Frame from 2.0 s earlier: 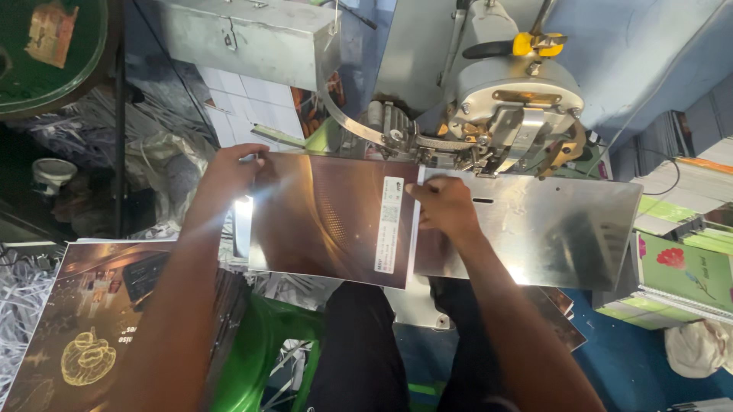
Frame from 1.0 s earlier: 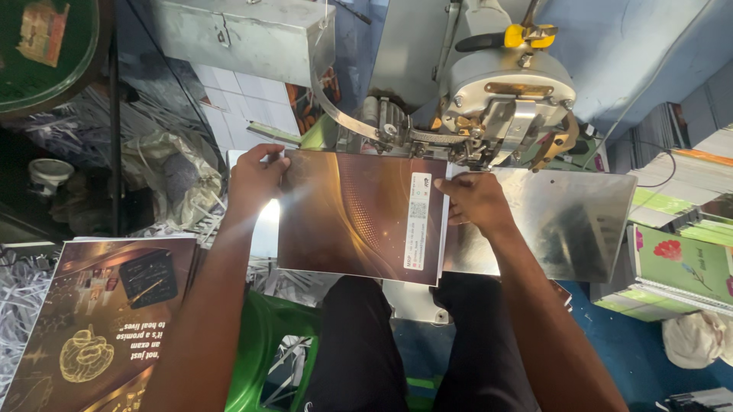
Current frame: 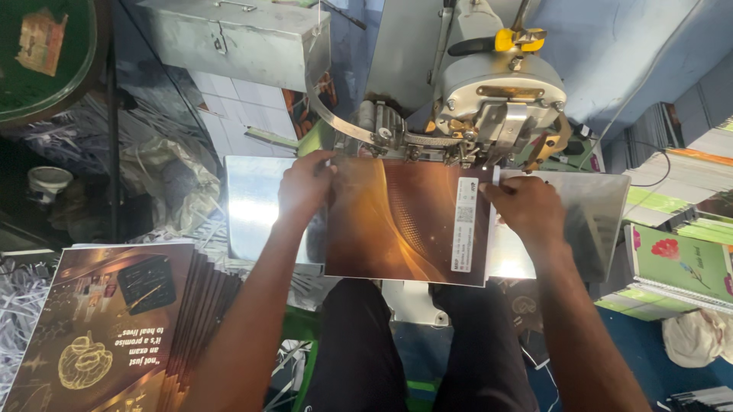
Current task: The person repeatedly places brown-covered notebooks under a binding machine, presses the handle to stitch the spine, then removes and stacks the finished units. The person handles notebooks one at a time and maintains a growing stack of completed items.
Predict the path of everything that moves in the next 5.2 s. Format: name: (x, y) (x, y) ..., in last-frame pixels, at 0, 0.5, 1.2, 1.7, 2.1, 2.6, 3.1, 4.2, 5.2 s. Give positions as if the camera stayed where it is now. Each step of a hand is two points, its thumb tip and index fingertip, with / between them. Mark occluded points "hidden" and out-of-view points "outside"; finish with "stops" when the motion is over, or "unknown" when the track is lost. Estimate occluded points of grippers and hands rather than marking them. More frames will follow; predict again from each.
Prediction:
brown-covered notebook: (409, 221) (411, 220) (416, 220) (434, 221) (456, 223) (465, 224) (469, 225) (494, 225) (525, 227)
left hand: (334, 168)/(332, 152) (338, 171)/(336, 155) (338, 174)/(336, 169) (368, 190)/(367, 172) (387, 195)/(390, 171) (395, 196)/(400, 171) (397, 197)/(403, 172) (418, 206)/(427, 180) (452, 205)/(457, 177)
right hand: (485, 190)/(493, 195) (489, 197)/(494, 169) (493, 198)/(496, 165) (512, 197)/(517, 165) (535, 199)/(541, 169) (542, 199)/(549, 168) (543, 199)/(553, 169) (473, 192)/(500, 159) (500, 193)/(526, 178)

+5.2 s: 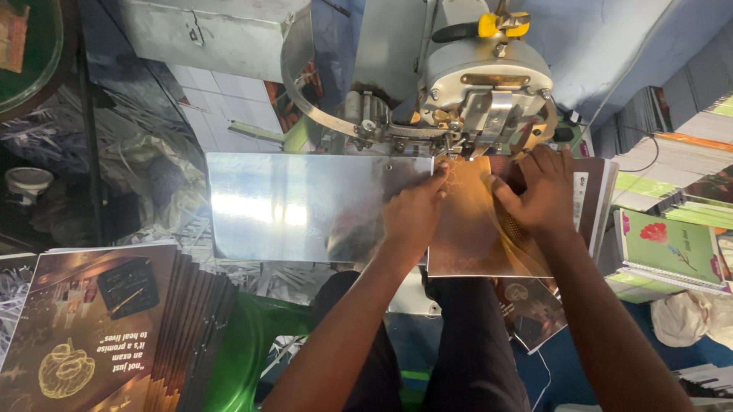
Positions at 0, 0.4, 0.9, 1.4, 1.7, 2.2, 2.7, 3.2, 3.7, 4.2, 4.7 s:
brown-covered notebook: (515, 215) (515, 214) (519, 216) (519, 218) (542, 214) (609, 198) (711, 204) outside (725, 181) (637, 245) (544, 287)
left hand: (443, 195)/(447, 166) (445, 196)/(449, 168) (445, 195)/(450, 165) (437, 200)/(440, 171) (428, 201)/(434, 173) (423, 202)/(430, 176) (419, 203)/(427, 180) (420, 201)/(428, 178) (417, 203)/(423, 180) stops
right hand: (490, 182)/(516, 166) (493, 183)/(519, 166) (495, 183)/(521, 173) (535, 204)/(524, 160) (557, 201)/(547, 144) (648, 198)/(666, 177) outside outside outside (581, 292)/(579, 251) (603, 266)/(621, 230)

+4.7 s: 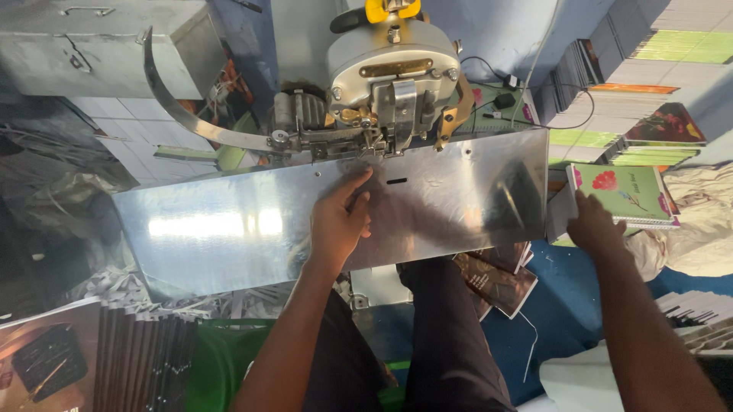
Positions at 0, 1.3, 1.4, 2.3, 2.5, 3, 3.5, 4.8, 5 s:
brown-covered notebook: (30, 382) (30, 382) (30, 382) (30, 382) (30, 382) (30, 382) outside (58, 411) (88, 390)
left hand: (367, 196)/(369, 171) (370, 194)/(372, 171) (370, 196)/(372, 171) (364, 212)/(358, 178) (342, 217)/(334, 187) (238, 260)/(218, 229) (163, 315)/(106, 298) (185, 325)/(167, 296) (204, 327)/(196, 290)
right hand: (564, 218)/(575, 181) (466, 163)/(477, 131) (452, 170)/(461, 139) (385, 198)/(366, 178) (370, 198)/(353, 176) (355, 194)/(332, 174) (357, 191)/(333, 172) (303, 237)/(296, 215) (272, 247)/(269, 237)

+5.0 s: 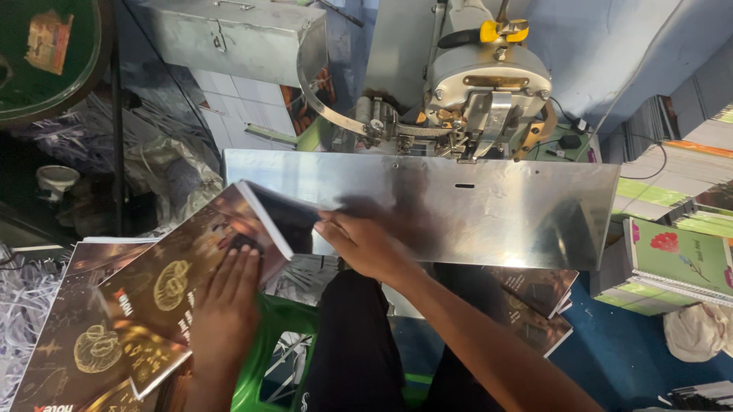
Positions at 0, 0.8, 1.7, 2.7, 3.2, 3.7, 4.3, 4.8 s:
brown-covered notebook: (192, 283) (250, 237) (278, 227) (277, 217) (267, 208) (244, 205) (204, 183) (205, 181)
left hand: (250, 286)/(251, 251) (297, 257)/(292, 236) (238, 202)/(221, 187) (222, 202)/(202, 186) (189, 226)/(197, 224) (199, 250)/(194, 238) (161, 242)/(159, 226) (154, 240)/(158, 233)
right hand: (325, 229)/(321, 222) (323, 220)/(320, 205) (353, 210)/(347, 197) (359, 202)/(351, 189) (358, 195)/(350, 180) (349, 188)/(346, 170) (335, 196)/(338, 144) (331, 213)/(323, 196)

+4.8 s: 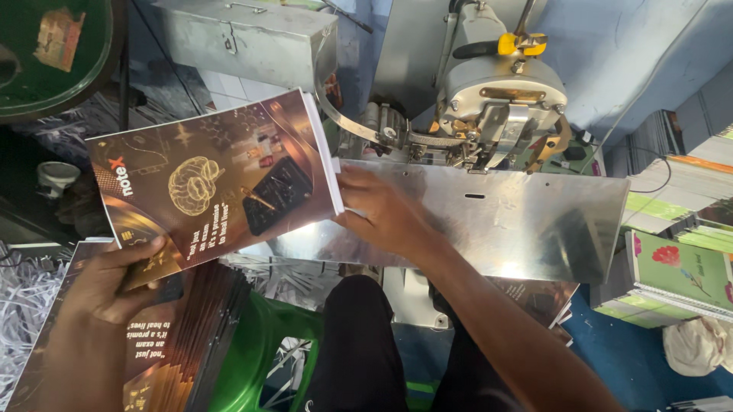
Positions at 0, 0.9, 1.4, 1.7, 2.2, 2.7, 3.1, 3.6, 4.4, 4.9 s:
brown-covered notebook: (218, 187) (243, 196) (277, 204) (293, 211) (305, 215) (334, 217) (365, 218) (395, 222) (416, 222) (420, 222)
left hand: (156, 242)/(160, 234) (134, 172)/(148, 169) (203, 160)/(207, 159) (222, 163)/(217, 165) (236, 169)/(231, 174) (264, 172)/(257, 187) (293, 179)/(288, 191) (323, 183)/(315, 192) (348, 181)/(337, 190) (353, 184)/(342, 192)
right hand: (338, 219)/(330, 202) (333, 196)/(327, 194) (349, 182)/(345, 177) (363, 178)/(370, 197) (375, 177)/(385, 198) (405, 179)/(415, 203) (436, 182)/(443, 203) (468, 185)/(470, 201) (489, 191)/(495, 165) (496, 193)/(500, 167)

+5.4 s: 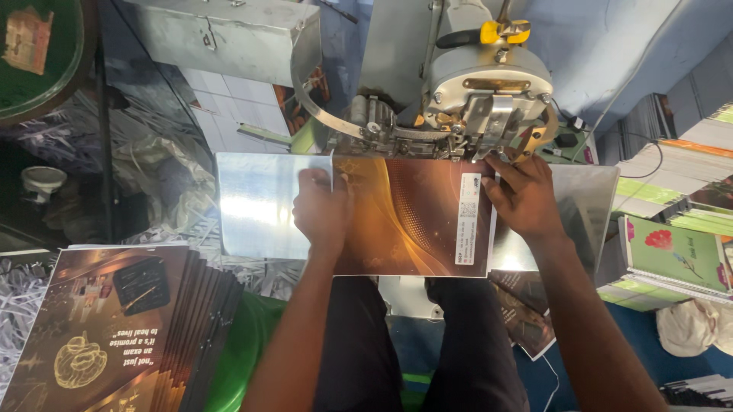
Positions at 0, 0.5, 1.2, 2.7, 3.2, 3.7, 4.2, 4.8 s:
brown-covered notebook: (412, 215) (421, 215) (447, 219) (467, 221) (476, 221) (496, 221) (514, 224) (518, 224)
left hand: (343, 178)/(326, 179) (351, 175)/(342, 169) (381, 185)/(368, 170) (398, 197)/(388, 169) (401, 204)/(408, 179) (420, 202)/(429, 178) (437, 202)/(441, 181) (444, 203)/(448, 181)
right hand: (487, 184)/(490, 158) (489, 184)/(496, 154) (485, 178)/(486, 159) (503, 180)/(504, 159) (489, 182)/(494, 154) (474, 192)/(479, 160) (489, 192)/(488, 159) (496, 191)/(495, 161)

